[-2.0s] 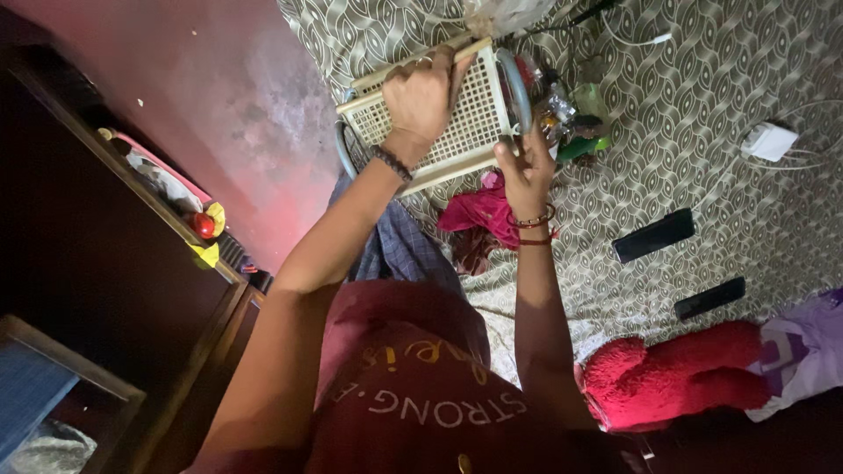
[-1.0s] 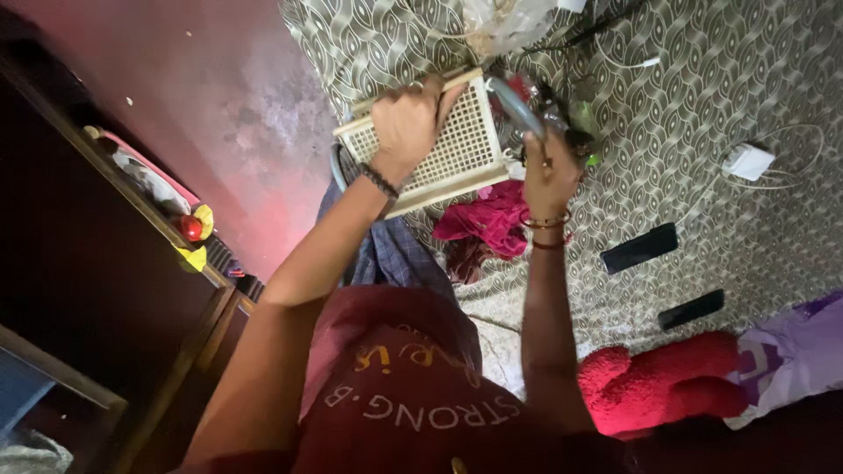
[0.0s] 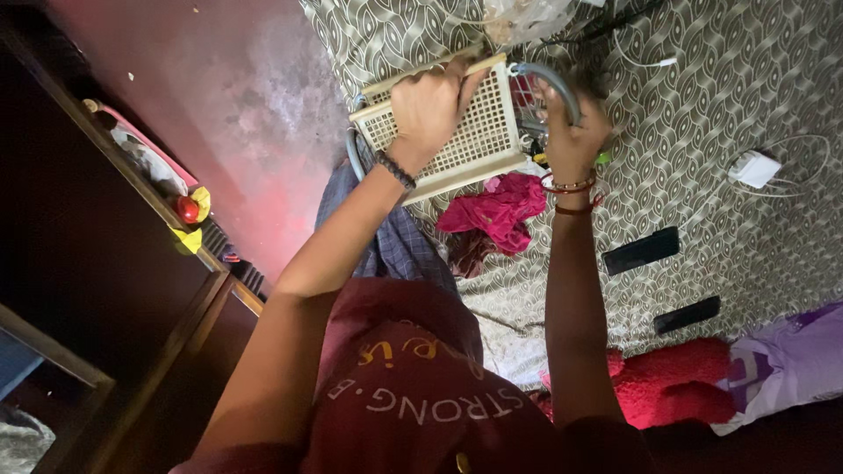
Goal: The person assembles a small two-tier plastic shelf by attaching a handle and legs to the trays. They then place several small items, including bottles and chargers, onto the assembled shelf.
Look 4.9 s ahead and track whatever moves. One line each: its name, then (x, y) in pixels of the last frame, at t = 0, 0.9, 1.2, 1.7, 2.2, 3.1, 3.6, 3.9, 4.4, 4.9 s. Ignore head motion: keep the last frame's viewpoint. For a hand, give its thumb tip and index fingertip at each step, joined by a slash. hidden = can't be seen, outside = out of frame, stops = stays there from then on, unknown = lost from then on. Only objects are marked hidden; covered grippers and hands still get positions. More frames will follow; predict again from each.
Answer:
cream two-tier plastic shelf with blue frame: (448, 128) (449, 127) (449, 129) (448, 127) (445, 132) (427, 121) (407, 105) (405, 97) (414, 98) (405, 91)
left hand: (483, 69)/(465, 57) (489, 70)/(464, 71) (492, 74)/(468, 73) (492, 69)/(468, 67) (493, 78)/(472, 70) (488, 110)/(468, 54) (479, 132)/(476, 128) (470, 135)/(470, 123) (483, 143)/(484, 121) (489, 130)/(479, 113)
right hand: (553, 95)/(553, 88) (545, 102)/(549, 81) (541, 103)/(548, 79) (531, 107)/(542, 83) (526, 113)/(531, 94) (516, 125)/(525, 102) (483, 162)/(519, 101) (477, 134)/(517, 94) (487, 144)/(523, 93) (493, 120)/(507, 79)

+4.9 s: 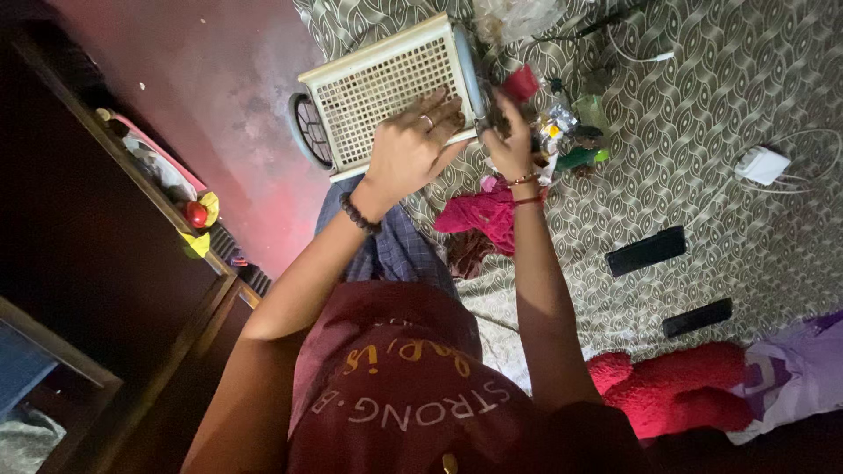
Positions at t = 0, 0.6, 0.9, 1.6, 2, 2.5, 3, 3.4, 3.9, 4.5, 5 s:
cream two-tier plastic shelf with blue frame: (390, 100) (390, 92) (394, 101) outside hidden hidden hidden hidden hidden hidden hidden
left hand: (462, 139)/(453, 123) (399, 118)/(381, 99) (152, 153)/(143, 131) (172, 34)/(181, 28) outside unknown
right hand: (484, 126)/(498, 85) (468, 129)/(480, 106) (475, 126)/(499, 98) (321, 125)/(367, 63) (120, 302)/(150, 240) outside outside outside outside (442, 412)/outside (433, 361)/outside

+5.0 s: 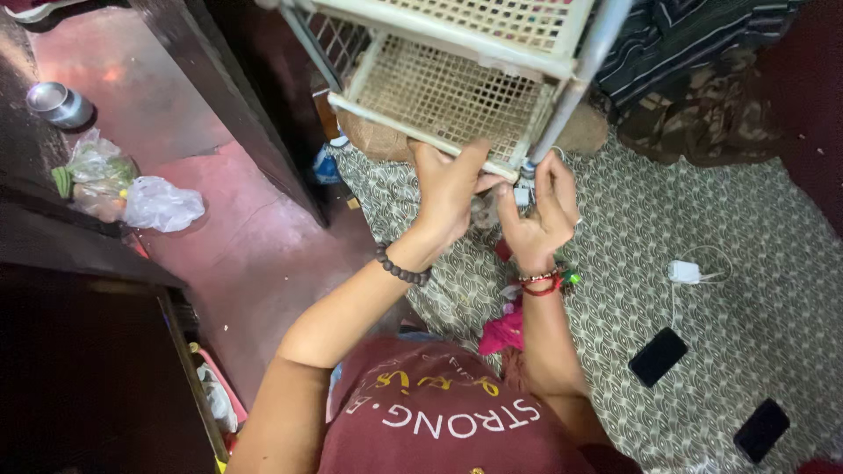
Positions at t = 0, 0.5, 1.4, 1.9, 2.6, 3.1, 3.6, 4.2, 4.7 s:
cream two-tier plastic shelf with blue frame: (454, 68) (471, 111) (438, 123) (481, 124) (475, 125) (478, 119) (508, 142) (535, 163) (532, 178)
left hand: (483, 144)/(474, 130) (448, 158)/(452, 158) (429, 147)/(436, 142) (439, 145)/(438, 152) (441, 153)/(447, 141) (446, 159)/(453, 148) (430, 150)/(428, 142) (431, 159)/(425, 88) (434, 178)/(414, 94)
right hand: (513, 185)/(544, 155) (521, 211)/(506, 177) (466, 236)/(469, 213) (479, 226)/(474, 210) (487, 219)/(476, 206) (480, 214)/(472, 203) (517, 228)/(545, 171) (495, 261)/(520, 202) (484, 243)/(500, 193)

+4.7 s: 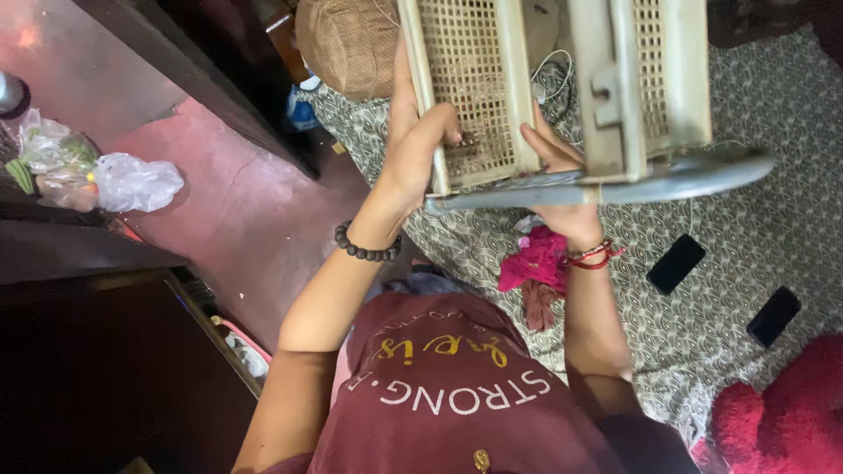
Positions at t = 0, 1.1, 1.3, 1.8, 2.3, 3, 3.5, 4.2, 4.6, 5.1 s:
cream two-tier plastic shelf with blue frame: (560, 103) (485, 71) (508, 0) outside outside outside (413, 89) outside outside hidden
left hand: (450, 121)/(411, 20) (393, 64)/(406, 68) (367, 7)/(414, 14) outside outside (384, 7)/outside (396, 76)/(385, 58) outside outside outside
right hand: (507, 184)/(522, 125) (526, 104)/(541, 68) (545, 51)/(550, 37) outside outside (632, 34)/outside (481, 180)/(476, 137) outside unknown

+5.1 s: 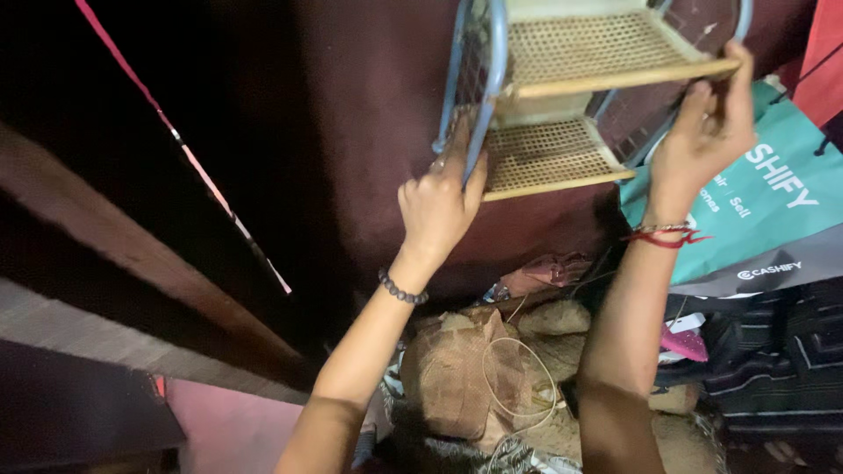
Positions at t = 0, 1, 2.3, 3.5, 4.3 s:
cream two-tier plastic shelf with blue frame: (580, 92) (573, 108) hidden hidden hidden
left hand: (483, 158)/(463, 117) (482, 180)/(455, 142) outside outside outside
right hand: (702, 90)/(738, 52) (628, 160)/(678, 142) outside outside outside

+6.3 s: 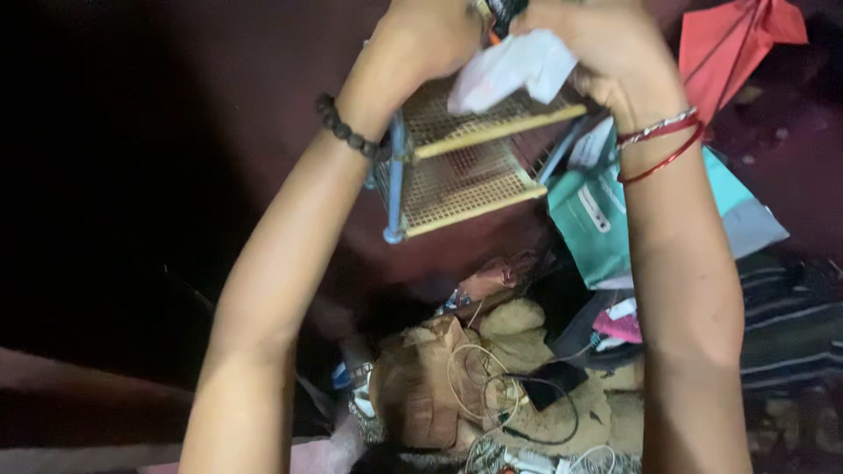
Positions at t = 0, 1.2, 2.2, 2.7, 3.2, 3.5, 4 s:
right hand: (523, 28)/(523, 7) (719, 78)/(687, 108) outside outside outside outside outside

